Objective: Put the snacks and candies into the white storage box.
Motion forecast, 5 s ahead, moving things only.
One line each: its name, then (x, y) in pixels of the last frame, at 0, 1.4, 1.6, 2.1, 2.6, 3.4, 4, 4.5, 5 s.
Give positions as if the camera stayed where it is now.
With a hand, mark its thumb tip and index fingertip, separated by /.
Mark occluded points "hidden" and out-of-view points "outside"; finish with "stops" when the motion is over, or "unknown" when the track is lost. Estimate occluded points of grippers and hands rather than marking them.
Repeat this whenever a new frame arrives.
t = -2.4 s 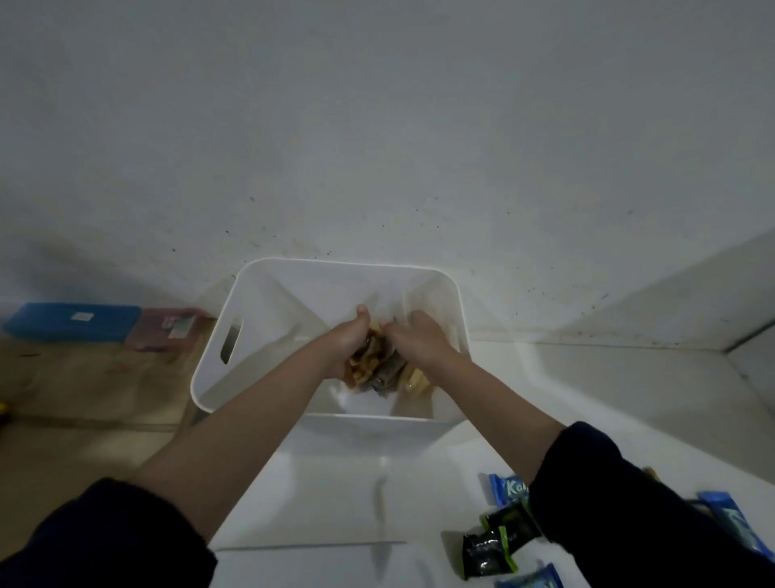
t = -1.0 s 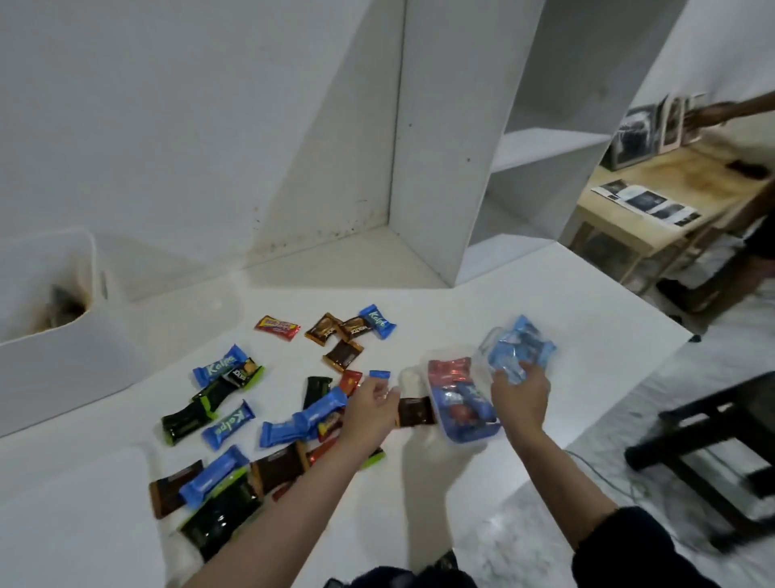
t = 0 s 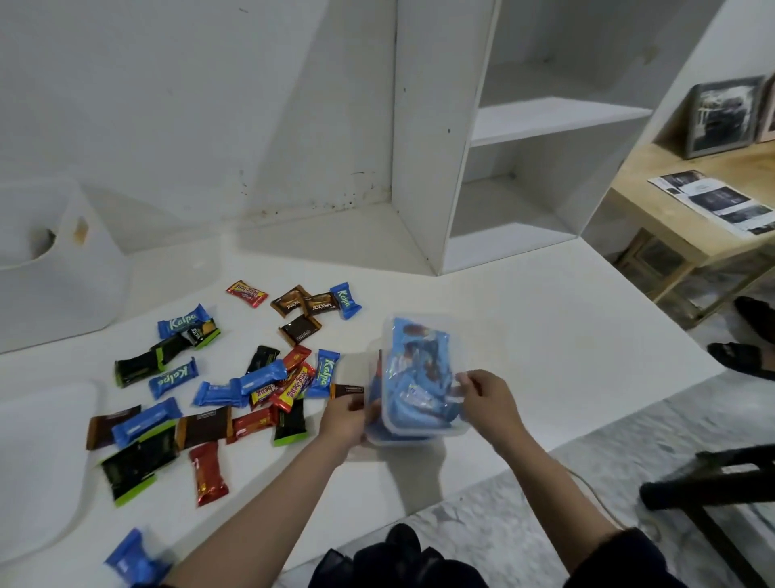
clear container of light blue snack packs: (418, 376) outside outside outside outside outside stops
clear container of red and blue snacks: (390, 412) outside outside outside hidden hidden hidden hidden hidden
handful of blue, black and brown candies: (139, 449) (139, 449) (139, 449) (139, 449) (139, 449) (139, 449) (153, 442) (165, 457) (158, 474)
left hand: (382, 403)/(383, 406) outside outside outside outside (57, 350)/(57, 341) (163, 560)/(155, 428) outside/(169, 440) outside/(170, 453)
right hand: (462, 377)/(454, 388) outside outside outside outside (92, 327)/(122, 318) (243, 437)/(308, 380) (246, 434)/(294, 366) (248, 431)/(292, 367)

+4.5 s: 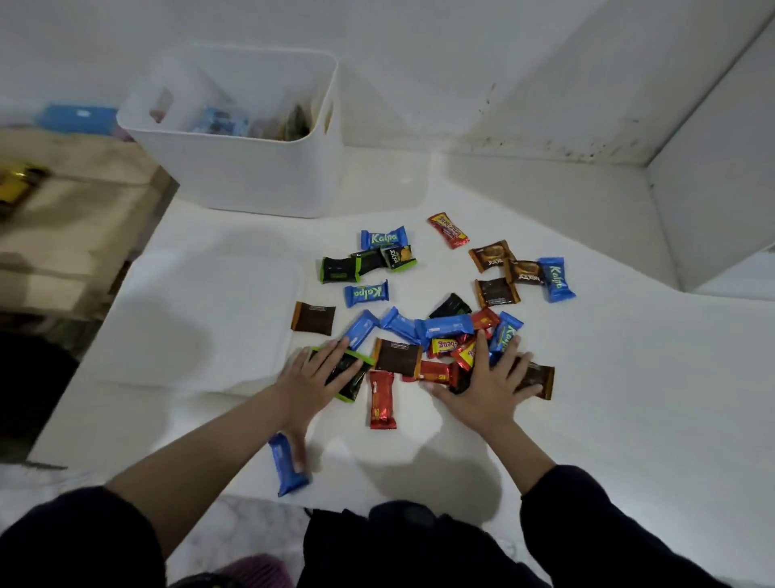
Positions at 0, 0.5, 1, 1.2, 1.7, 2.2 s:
handful of blue, black and brown candies: (343, 361) (339, 376) (353, 365) (359, 354) (364, 341) (370, 348)
handful of red and blue candies: (470, 348) (474, 350) (470, 344) (466, 333) (473, 324) (480, 317)
left hand: (311, 469)/(357, 354) (286, 469)/(356, 365) (352, 430)/(364, 338) (383, 401)/(366, 335) (396, 376)/(372, 331) (379, 358)/(370, 336)
right hand: (424, 381)/(483, 332) (430, 381)/(481, 331) (421, 371)/(472, 307) (427, 352)/(454, 309) (459, 341)/(470, 311) (478, 333)/(485, 304)

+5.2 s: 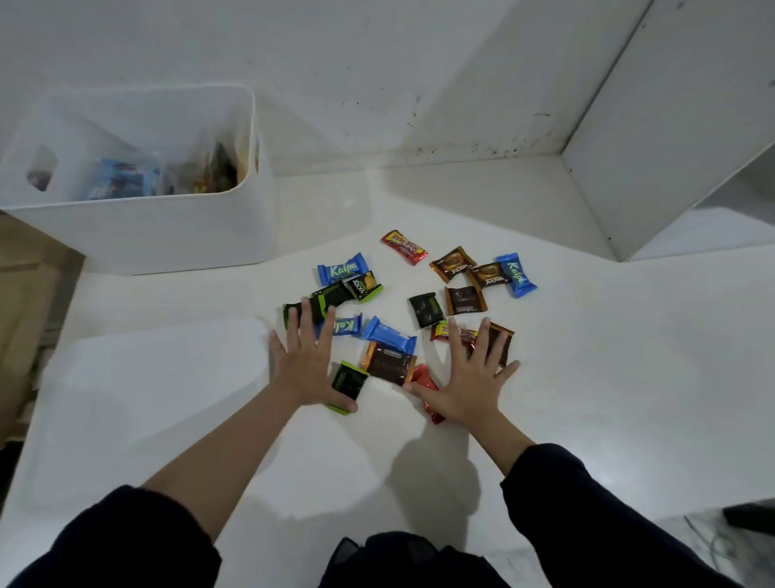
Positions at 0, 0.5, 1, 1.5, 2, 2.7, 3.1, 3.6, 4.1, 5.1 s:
handful of blue, green-black and brown candies: (363, 349) (381, 333) (387, 334) (283, 255) (137, 123) (197, 174) hidden hidden hidden hidden
handful of red, black and brown candies: (466, 352) (454, 311) (454, 324) (388, 246) (193, 134) hidden hidden hidden hidden hidden
handful of brown, green-black and blue candies: (487, 274) (487, 274) (487, 274) (487, 274) (487, 274) (487, 274) (487, 274) (487, 274) (464, 272) (446, 276)
left hand: (362, 403)/(326, 302) (409, 359)/(382, 324) (380, 345)/(377, 327) (279, 272)/(267, 261) (140, 141)/(121, 127) (191, 163)/(178, 165) (302, 272)/(293, 244) (400, 335)/(369, 277) (421, 303)/(386, 249) (406, 285)/(382, 271)
right hand: (405, 381)/(455, 318) (421, 339)/(427, 303) (432, 334)/(437, 323) (368, 231)/(373, 239) (167, 121)/(199, 137) (225, 138)/(241, 158) (351, 286)/(364, 278) (417, 347)/(451, 309) (448, 311)/(464, 245) (429, 299)/(432, 279)

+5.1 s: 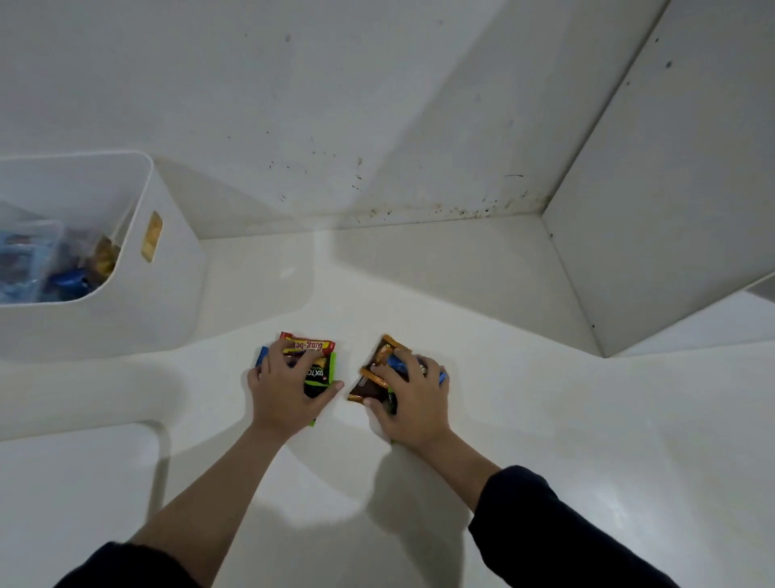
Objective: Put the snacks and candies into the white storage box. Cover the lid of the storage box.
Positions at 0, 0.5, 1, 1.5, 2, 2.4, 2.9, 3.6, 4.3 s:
white storage box lid: (70, 503) (70, 503) (70, 503) (70, 503) (70, 503) (70, 503) (70, 503) (70, 503) (48, 530)
handful of red, green-black and blue candies: (305, 364) (306, 364) (328, 391) (301, 402) (98, 284) outside (21, 266) outside hidden
handful of brown, green-black and blue candies: (391, 370) (387, 378) (383, 394) (400, 427) (206, 324) (20, 209) (35, 247) outside hidden
left hand: (341, 382)/(318, 358) (339, 385)/(315, 370) (321, 422)/(326, 390) (290, 437)/(301, 406) (71, 322)/(63, 290) outside outside/(26, 229) outside outside
right hand: (365, 403)/(373, 374) (369, 412)/(383, 387) (366, 419)/(366, 376) (388, 401)/(379, 398) (183, 288)/(180, 288) outside outside/(11, 207) (28, 415)/(56, 382) (106, 544)/(158, 520)

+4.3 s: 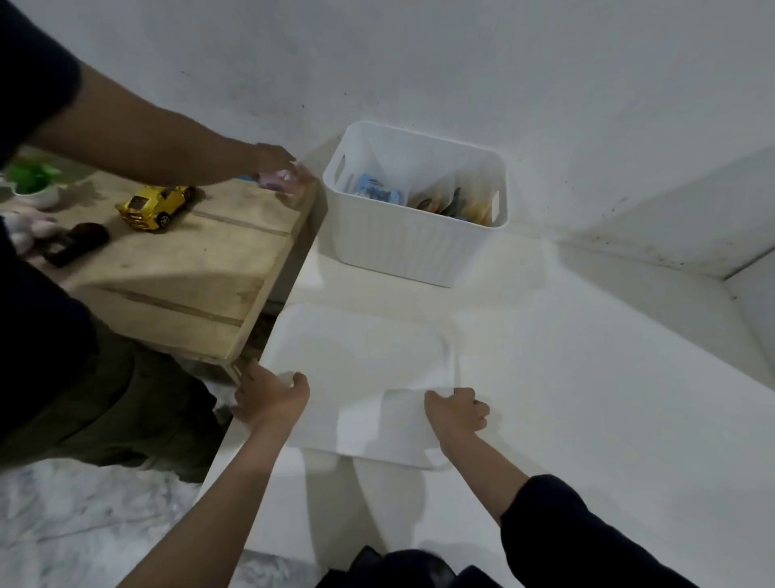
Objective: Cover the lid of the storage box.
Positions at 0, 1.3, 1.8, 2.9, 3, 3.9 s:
white storage box lid: (360, 383) (417, 173) stops
left hand: (298, 377)/(256, 369) (366, 152)/(336, 165) (370, 152)/(335, 149) (348, 154)/(335, 150) (349, 156)/(333, 150) (358, 154)/(331, 158)
right hand: (435, 397)/(455, 398) (468, 190)/(497, 181) (487, 176)/(506, 173) (489, 189)/(511, 198) (488, 190)/(511, 197) (494, 193)/(497, 211)

